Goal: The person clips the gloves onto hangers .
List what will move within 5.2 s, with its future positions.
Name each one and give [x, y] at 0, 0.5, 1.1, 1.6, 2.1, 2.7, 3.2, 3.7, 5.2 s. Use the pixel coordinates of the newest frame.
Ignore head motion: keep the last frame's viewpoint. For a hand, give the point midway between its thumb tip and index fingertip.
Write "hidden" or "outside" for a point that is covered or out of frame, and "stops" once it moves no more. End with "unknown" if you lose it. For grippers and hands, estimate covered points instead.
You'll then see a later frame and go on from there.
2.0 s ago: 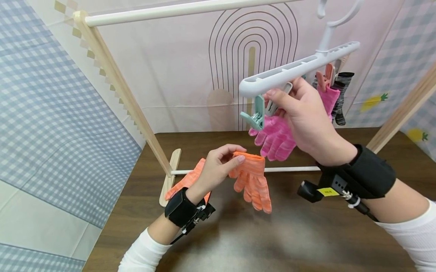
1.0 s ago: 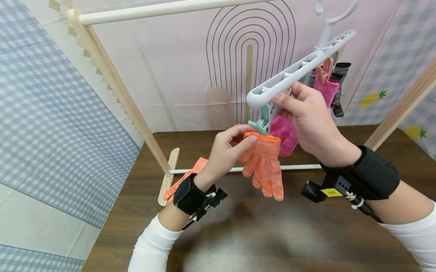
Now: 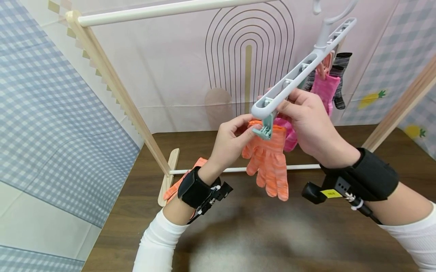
orange knit glove: [268, 156] [269, 154] [273, 157] [280, 153] [283, 152] [284, 151] [285, 150] [286, 151] [290, 151]
left hand: [260, 124] [263, 120] [263, 122] [257, 128] [244, 133] [229, 141] [220, 143] [217, 143] [210, 157]
right hand: [270, 96] [270, 96] [274, 100] [272, 104] [274, 109] [277, 117] [278, 123] [279, 124] [284, 133]

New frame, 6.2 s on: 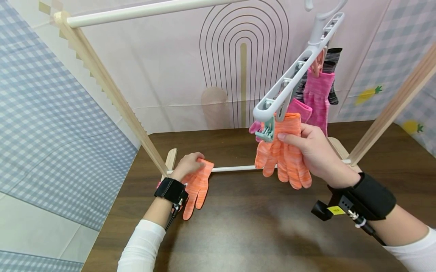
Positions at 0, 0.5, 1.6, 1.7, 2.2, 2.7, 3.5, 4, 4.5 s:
orange knit glove: [285, 150] [284, 150] [284, 151] [285, 151] [285, 151] [283, 152] [282, 152] [280, 151] [276, 150]
orange knit glove: [196, 184] [197, 184] [202, 184] [202, 184] [209, 183] [216, 181] [222, 181] [224, 182] [226, 183]
left hand: [206, 160] [205, 159] [211, 160] [212, 160] [218, 160] [223, 159] [225, 156] stops

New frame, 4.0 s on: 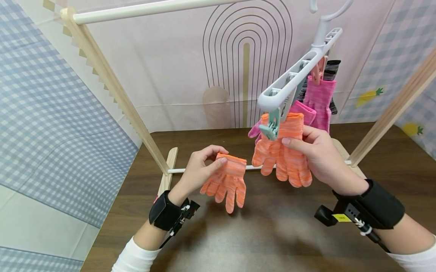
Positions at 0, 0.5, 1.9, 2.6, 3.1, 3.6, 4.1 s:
orange knit glove: [284, 149] [281, 148] [266, 149] stops
orange knit glove: [228, 180] [230, 180] [231, 177] [233, 175] [232, 174] [231, 174] [237, 173]
white clip hanger: [305, 64] [305, 64] [300, 62] [300, 62] [296, 60] stops
left hand: [229, 157] [229, 157] [226, 153] [227, 151] [225, 150] [225, 150] [231, 148]
right hand: [283, 134] [290, 134] [299, 119] [260, 106] [238, 107] [229, 106] [231, 102]

